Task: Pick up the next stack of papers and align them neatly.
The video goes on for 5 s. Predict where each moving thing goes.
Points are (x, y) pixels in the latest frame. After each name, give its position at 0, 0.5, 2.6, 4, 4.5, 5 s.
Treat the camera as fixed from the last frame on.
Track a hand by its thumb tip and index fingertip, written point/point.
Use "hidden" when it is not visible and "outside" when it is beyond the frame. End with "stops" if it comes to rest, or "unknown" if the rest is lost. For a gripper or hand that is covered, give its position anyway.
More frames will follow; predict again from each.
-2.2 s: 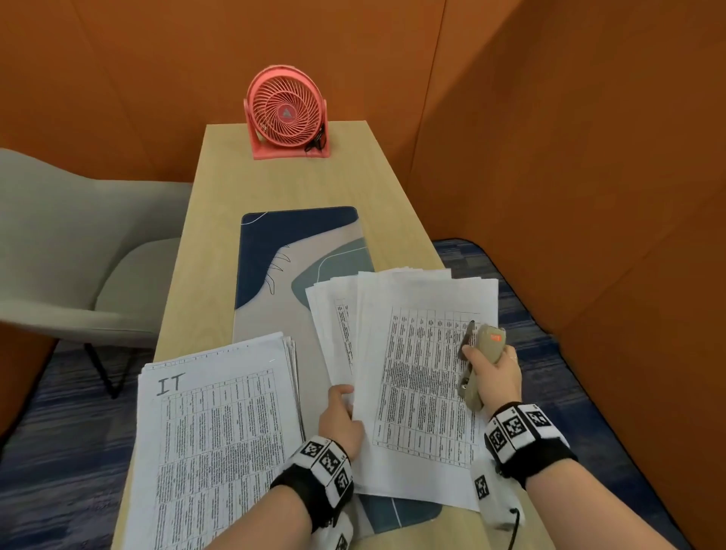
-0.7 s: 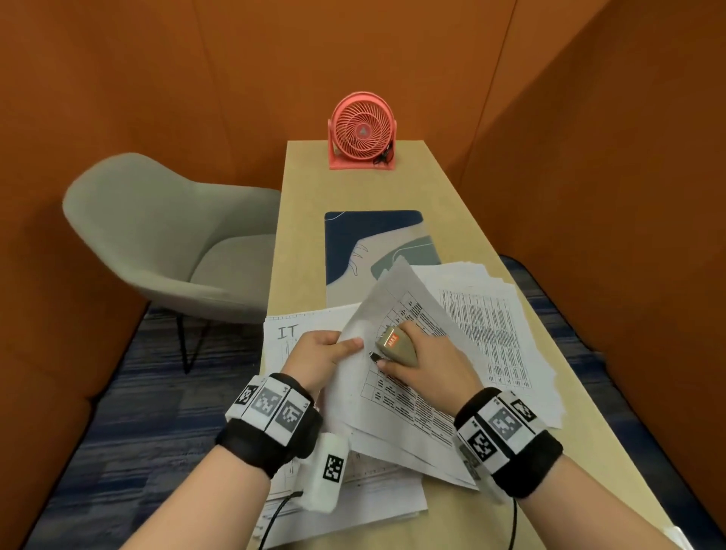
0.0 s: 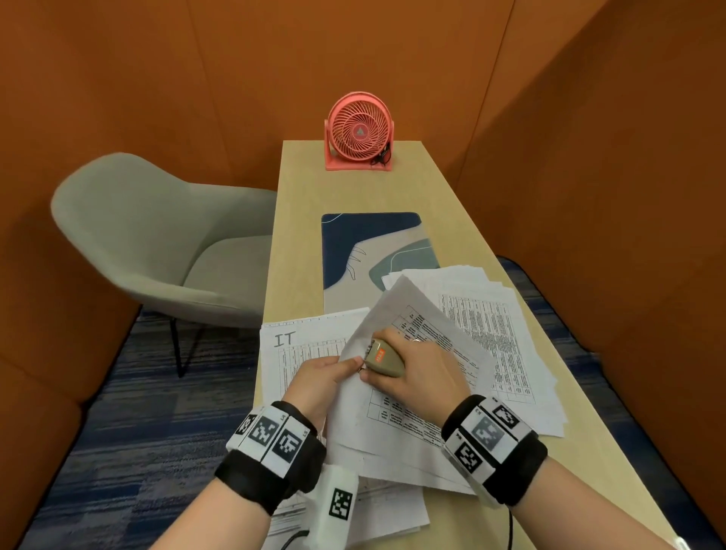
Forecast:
beige stapler: (385, 358) (379, 368) outside (536, 403) stops
printed paper packet: (408, 386) (393, 411) (386, 423) (416, 443) (415, 450) (419, 430)
left hand: (361, 361)/(367, 369) (356, 371)/(362, 380) (333, 376)/(325, 368) (358, 367)/(403, 341) (397, 379)/(396, 372) (386, 363)/(412, 348)
right hand: (357, 371)/(371, 341) (356, 375)/(365, 342) outside (441, 368)/(445, 361) (431, 360)/(440, 313) (429, 388)/(448, 387)

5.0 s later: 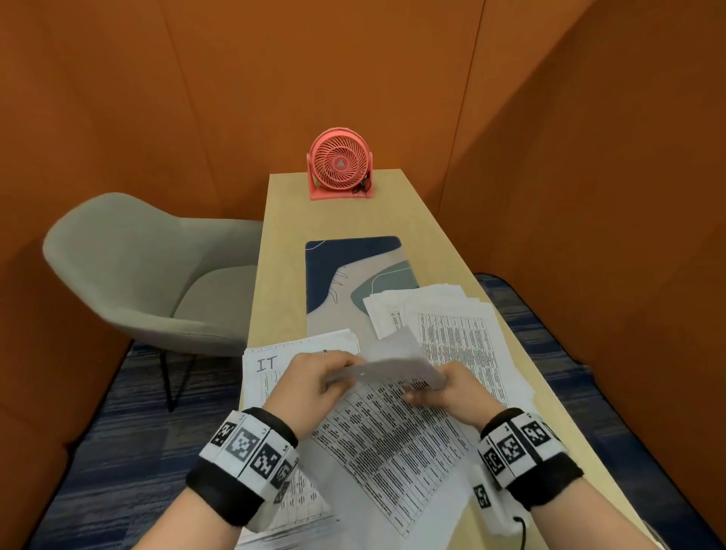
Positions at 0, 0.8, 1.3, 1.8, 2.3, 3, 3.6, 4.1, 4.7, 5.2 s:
beige stapler: (489, 408) (489, 408) (489, 408) (489, 408) (489, 408) (489, 408) (489, 408) (474, 409) (416, 313) (419, 323)
printed paper packet: (386, 442) (325, 368) (319, 366) (362, 453) (372, 462) (367, 461) (381, 466) (386, 457) (389, 464) (391, 474)
left hand: (353, 378)/(375, 362) (287, 344)/(281, 333) (264, 327)/(261, 319) (341, 347)/(335, 299) (359, 354)/(369, 331) (362, 359)/(368, 334) (369, 367)/(374, 340) (376, 369)/(386, 349) (382, 368)/(394, 350) (393, 372)/(401, 354)
right hand: (395, 401)/(417, 401) (366, 356)/(369, 345) (358, 337)/(360, 326) (371, 393)/(375, 394) (388, 389)/(387, 385) (396, 346)/(399, 339) (401, 348)/(406, 340) (480, 412)/(491, 408) (397, 324)/(420, 315) (396, 328)/(419, 285)

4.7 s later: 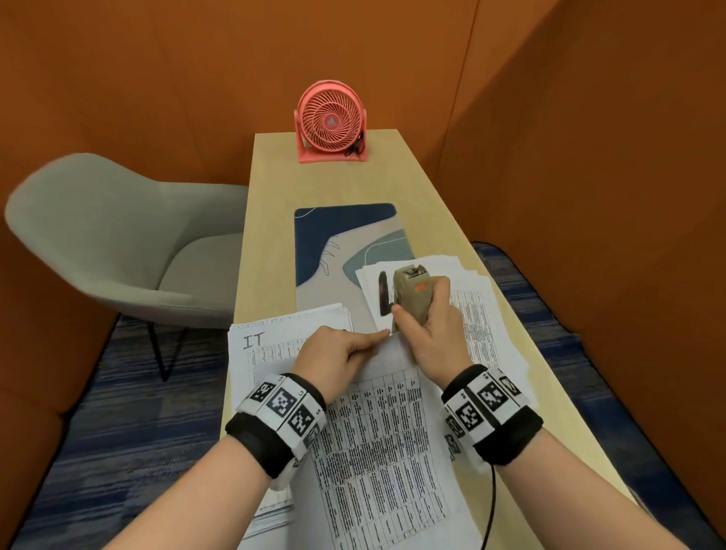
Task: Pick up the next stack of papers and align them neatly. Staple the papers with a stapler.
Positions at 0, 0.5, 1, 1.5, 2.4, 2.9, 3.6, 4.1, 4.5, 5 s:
beige stapler: (412, 295) (416, 308) (434, 320) (359, 352) (487, 369) (505, 382) (539, 331) (496, 333) (405, 344) (353, 348)
printed paper packet: (380, 454) (382, 467) (348, 430) (310, 398) (303, 412) stops
printed paper packet: (471, 323) (471, 323) (471, 323) (471, 323) (471, 323) (465, 325) (467, 337) (432, 378) (391, 405) (366, 408)
left hand: (375, 349)/(387, 330) (386, 354)/(394, 334) (333, 312)/(345, 304) (270, 343)/(229, 321) (396, 369)/(398, 358) (425, 365)/(412, 352) (387, 393)/(391, 365) (394, 291)/(394, 285) (358, 318)/(359, 329) (338, 323)/(344, 339)
right hand: (390, 303)/(416, 294) (390, 309)/(416, 261) (406, 316)/(415, 304) (343, 345)/(349, 349) (468, 363)/(481, 376) (483, 378)/(494, 389) (516, 315)/(514, 316) (459, 334)/(465, 321) (385, 352)/(398, 313) (339, 348)/(360, 319)

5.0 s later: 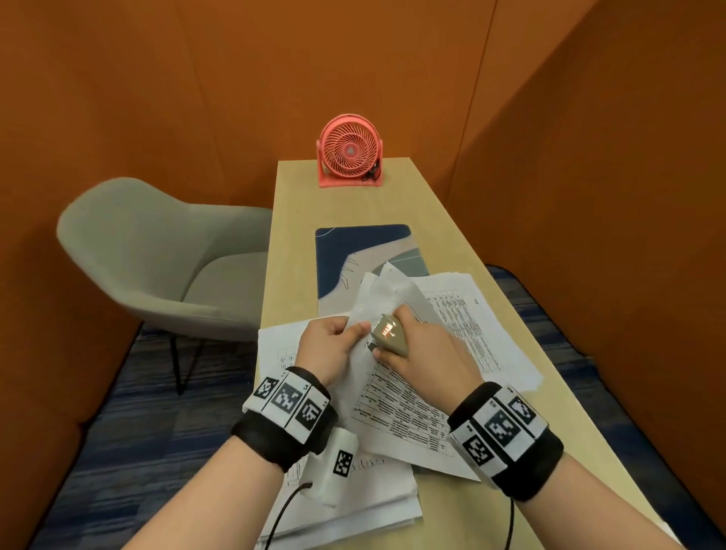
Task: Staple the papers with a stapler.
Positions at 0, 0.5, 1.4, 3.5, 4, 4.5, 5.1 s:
beige stapler: (389, 336) (394, 325) (381, 359) outside (537, 394) hidden hidden
printed paper packet: (403, 386) (405, 384) (405, 402) (451, 408) (485, 402) (442, 399) (441, 403)
left hand: (368, 322)/(374, 336) (379, 313)/(374, 334) (364, 355)/(350, 363) (399, 368)/(405, 364) (434, 355)/(456, 316) (402, 349)/(414, 335) (409, 345)/(411, 338)
right hand: (371, 343)/(388, 319) (364, 337)/(390, 318) (368, 365)/(383, 345) outside (546, 408)/(546, 382) (490, 361)/(495, 340) (453, 329)/(460, 325)

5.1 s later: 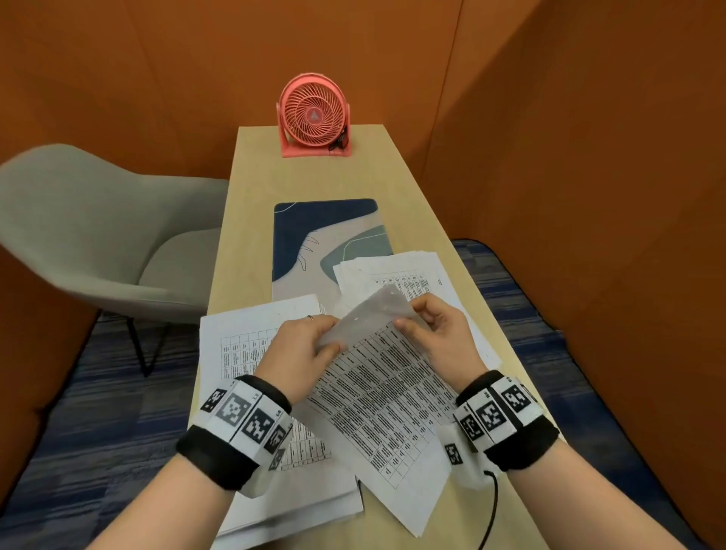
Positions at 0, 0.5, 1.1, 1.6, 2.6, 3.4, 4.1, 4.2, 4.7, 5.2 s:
beige stapler: hidden hidden (498, 407) (498, 407) (498, 407) (499, 316) (443, 282) (442, 281) (468, 284) (356, 322)
printed paper packet: (374, 403) (359, 329) (268, 368) (265, 364) (373, 426) (381, 426) (381, 435) (382, 436) (363, 417) (295, 379)
left hand: (345, 340)/(348, 331) (274, 294)/(176, 231) (217, 315)/(214, 298) (222, 312)/(210, 294) (362, 316)/(360, 321) (372, 319)/(377, 318) (390, 322)/(397, 317) (391, 323)/(398, 319) (349, 300)/(355, 302) (250, 318)/(204, 307)
right hand: (393, 322)/(398, 318) (401, 307)/(404, 289) (324, 325)/(340, 305) (326, 315)/(335, 296) (393, 366)/(400, 362) (484, 311)/(497, 302) (423, 276)/(447, 281) (421, 272)/(444, 276) (450, 260)/(468, 256) (343, 298)/(349, 313)

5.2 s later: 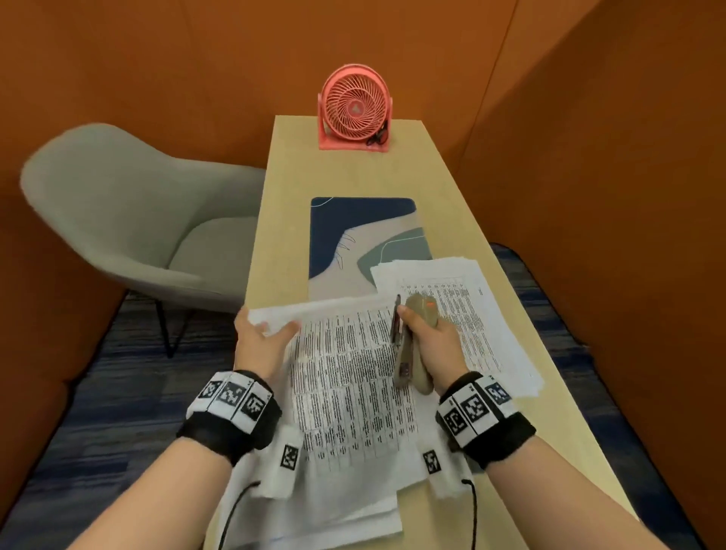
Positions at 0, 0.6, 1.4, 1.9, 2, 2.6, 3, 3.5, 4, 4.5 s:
beige stapler: (415, 338) (361, 370) (518, 363) (518, 364) (518, 364) (527, 390) (520, 440) (502, 418) (503, 403) (499, 371)
printed paper packet: (346, 391) (310, 403) (313, 386) stops
loose stack of printed papers: (459, 321) (459, 321) (454, 321) (458, 318) (459, 317) (467, 394) (460, 443) (462, 445) (462, 445) (456, 449)
left hand: (298, 321)/(249, 305) (263, 397)/(236, 369) (426, 352)/(394, 353) (434, 352)/(410, 338) (435, 352)/(412, 332) (440, 428)/(419, 397) (431, 455)/(419, 479) (414, 368)/(413, 336) (423, 336)/(428, 329) (419, 351)/(428, 350)
right hand: (397, 308)/(401, 325) (339, 345)/(349, 365) (494, 335)/(506, 364) (490, 343)/(504, 366) (490, 344)/(507, 365) (500, 359)/(510, 384) (496, 404)/(509, 411) (484, 433)/(510, 427) (486, 407)/(503, 415) (460, 359)/(474, 356)

